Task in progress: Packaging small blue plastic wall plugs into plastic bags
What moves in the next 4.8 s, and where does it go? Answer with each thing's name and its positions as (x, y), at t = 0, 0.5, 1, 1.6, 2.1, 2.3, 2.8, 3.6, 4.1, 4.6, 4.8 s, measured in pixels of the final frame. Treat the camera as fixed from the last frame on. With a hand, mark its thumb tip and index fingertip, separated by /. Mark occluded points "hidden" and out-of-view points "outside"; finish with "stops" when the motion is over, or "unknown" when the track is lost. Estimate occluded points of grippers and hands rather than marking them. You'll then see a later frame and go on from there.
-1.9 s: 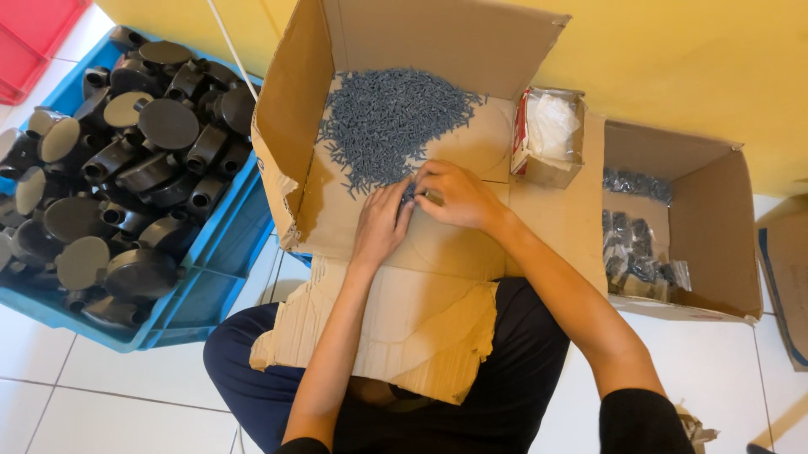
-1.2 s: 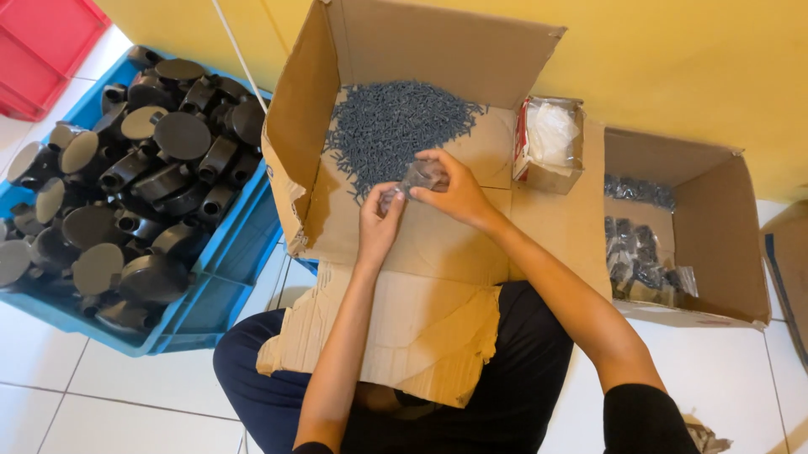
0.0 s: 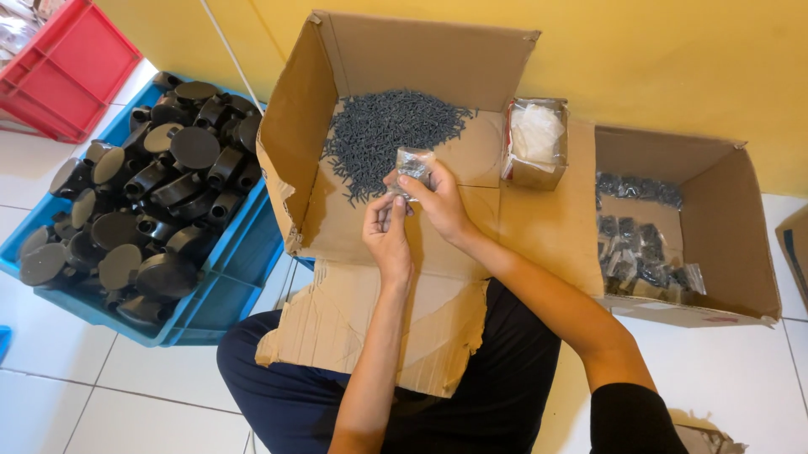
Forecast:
clear plastic bag of blue wall plugs: (410, 170) (413, 185) (407, 196) (387, 211) (399, 209) (401, 209) (396, 215) (382, 225) (352, 252) (375, 298) (372, 294)
left hand: (399, 198)/(393, 194) (406, 210)/(402, 208) (398, 219)/(396, 216) (371, 227)/(369, 224) (382, 225)/(383, 222) (383, 224)/(385, 222) (378, 228)/(379, 226) (366, 232)/(368, 231) (335, 255)/(336, 259) (374, 297)/(365, 276) (360, 304)/(359, 276)
right hand: (398, 176)/(400, 162) (406, 182)/(407, 172) (400, 190)/(395, 182) (376, 214)/(376, 199) (386, 228)/(386, 199) (387, 227)/(389, 200) (389, 226)/(388, 203) (384, 228)/(382, 209) (375, 239)/(376, 228) (377, 320)/(373, 294) (434, 303)/(423, 292)

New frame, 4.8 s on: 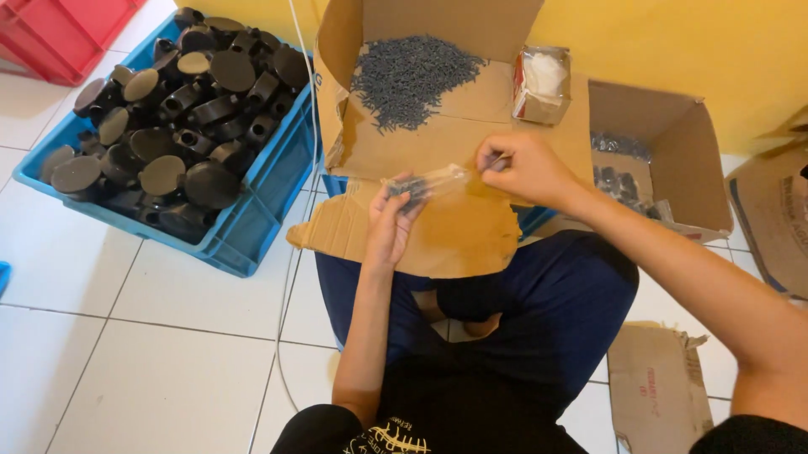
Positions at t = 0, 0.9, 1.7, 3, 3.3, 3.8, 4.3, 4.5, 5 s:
clear plastic bag of blue wall plugs: (419, 188) (404, 169) (480, 154) (467, 147) (467, 142) stops
left hand: (410, 195)/(407, 174) (398, 188)/(385, 177) (489, 151)/(478, 135) (461, 157)/(465, 142) (458, 154)/(461, 151) (459, 149)/(460, 147) (460, 150)/(460, 138) (466, 137)/(462, 117) (457, 116)/(460, 115)
right hand: (486, 177)/(478, 165) (427, 135)/(420, 127) (475, 174)/(483, 155) (477, 162)/(480, 143) (472, 164)/(473, 149) (470, 164)/(471, 151) (470, 159)/(472, 143) (486, 131)/(493, 121) (476, 127)/(479, 127)

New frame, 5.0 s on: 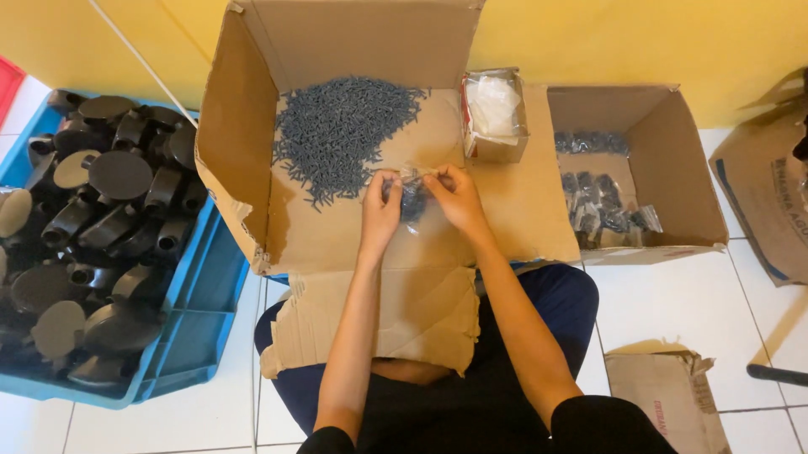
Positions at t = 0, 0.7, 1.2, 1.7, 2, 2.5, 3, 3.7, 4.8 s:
clear plastic bag of blue wall plugs: (412, 199) (405, 206) (401, 209) (419, 219) (410, 244) (425, 259) (425, 267) (423, 216) (568, 166)
left hand: (397, 182)/(400, 179) (405, 191)/(404, 189) (416, 230)/(398, 187) (419, 223)/(418, 215) (412, 231)/(412, 224) (427, 236)/(431, 235) (411, 262)/(419, 248) (407, 247)/(404, 229) (566, 183)/(561, 152)
right hand: (424, 180)/(428, 179) (410, 190)/(403, 193) (416, 184)/(408, 188) (423, 176)/(419, 187) (410, 237)/(396, 216) (430, 265)/(416, 249) (430, 294)/(422, 270) (428, 225)/(439, 210) (568, 182)/(581, 175)

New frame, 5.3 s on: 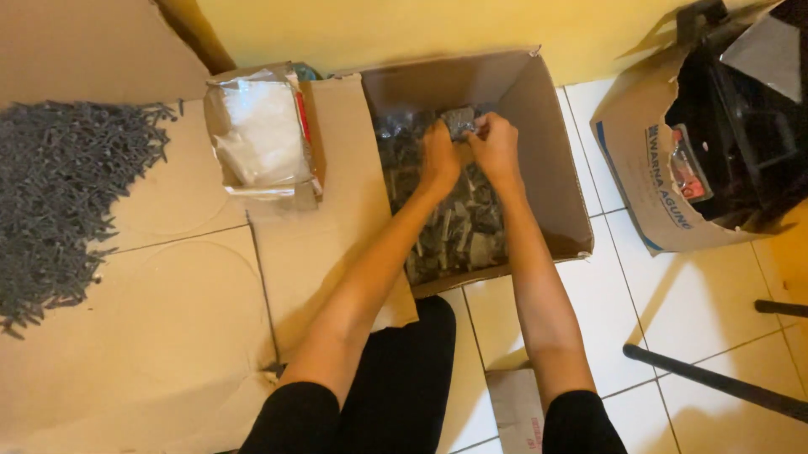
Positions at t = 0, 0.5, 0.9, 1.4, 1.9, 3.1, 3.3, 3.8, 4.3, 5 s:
clear plastic bag of blue wall plugs: (458, 124) (451, 145) (451, 147) (449, 145) (451, 157) hidden hidden hidden hidden hidden
empty clear plastic bag: hidden hidden hidden hidden hidden (286, 150) (284, 158) (169, 304) (189, 306) (150, 302)
left hand: (454, 142)/(448, 127) (447, 179)/(442, 150) (445, 169)/(443, 150) (459, 183)/(452, 154) (465, 177)/(458, 147) (288, 181)/(285, 178) (280, 196)/(260, 150) (136, 309)/(142, 300) (117, 324)/(121, 310) (146, 332)/(134, 327)
right hand: (468, 134)/(477, 126) (456, 150)/(460, 146) (453, 154)/(455, 149) (457, 160)/(458, 162) (461, 169)/(459, 169) (308, 145)/(307, 139) (299, 142)/(297, 132) (195, 289)/(200, 277) (225, 272)/(228, 251) (173, 324)/(170, 274)

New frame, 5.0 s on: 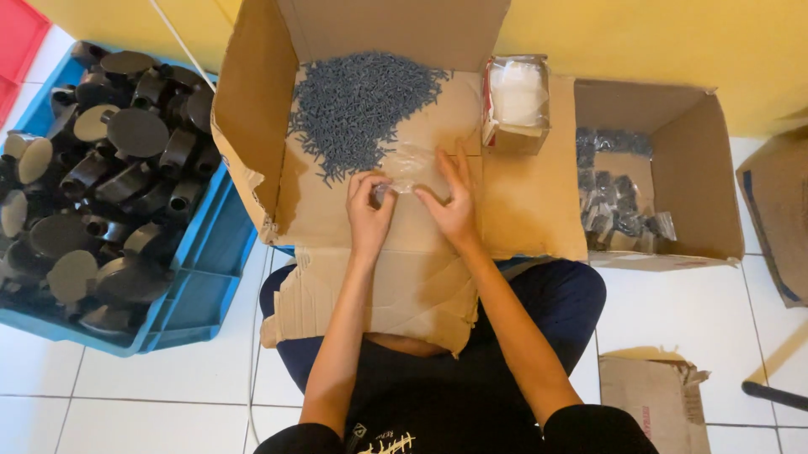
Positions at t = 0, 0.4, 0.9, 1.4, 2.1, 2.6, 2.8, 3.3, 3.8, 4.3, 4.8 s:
empty clear plastic bag: (405, 169) (406, 172) (410, 164) (410, 167) (408, 169) (401, 171) (401, 172) (406, 171) (404, 171) (423, 184) (410, 164)
left hand: (391, 191)/(390, 183) (400, 192)/(407, 190) (395, 193)/(400, 190) (405, 199)/(402, 190) (402, 194)/(406, 194) (391, 195)/(388, 197) (396, 193)/(395, 194) (397, 195)/(399, 182) (394, 194)/(397, 186) (416, 203)/(418, 190) (406, 197)/(404, 179)
right hand: (414, 189)/(436, 149) (412, 192)/(414, 189) (414, 191)/(413, 190) (413, 193)/(414, 189) (415, 193)/(419, 189) (410, 196)/(417, 192) (410, 196)/(412, 190) (410, 199)/(416, 195) (408, 199)/(411, 193) (439, 181)/(440, 175) (420, 194)/(416, 185)

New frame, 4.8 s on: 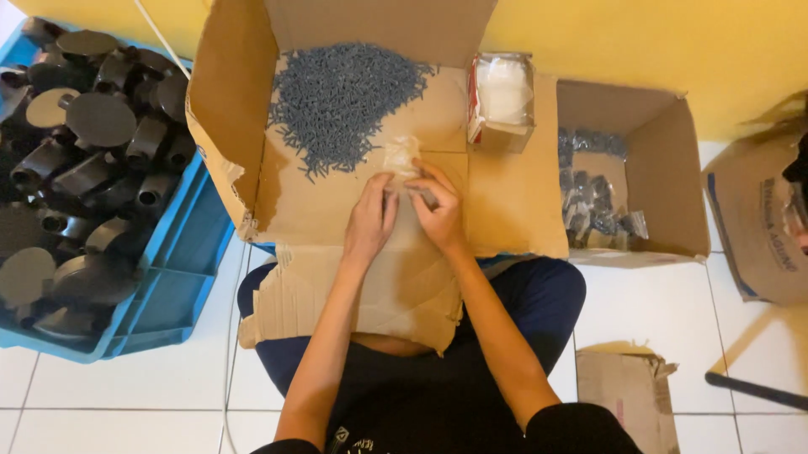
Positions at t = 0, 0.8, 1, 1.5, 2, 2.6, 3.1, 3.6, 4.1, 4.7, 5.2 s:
empty clear plastic bag: (400, 161) (395, 175) (394, 171) (397, 172) (399, 171) (404, 164) (391, 221) (402, 241) (394, 257) (403, 247) (415, 253)
left hand: (396, 194)/(394, 176) (396, 197)/(393, 197) (393, 199)/(391, 196) (393, 198)/(389, 195) (395, 204)/(389, 201) (398, 179)/(398, 179) (388, 230)/(390, 224) (394, 240)/(391, 237) (389, 251)/(386, 237) (409, 262)/(403, 245) (411, 272)/(422, 256)
right hand: (409, 191)/(406, 183) (402, 194)/(407, 192) (401, 192)/(407, 192) (410, 190)/(406, 185) (407, 194)/(405, 190) (411, 178)/(413, 177) (405, 233)/(407, 226) (413, 247)/(412, 247) (411, 256)/(407, 256) (410, 263)/(416, 253) (422, 260)/(425, 239)

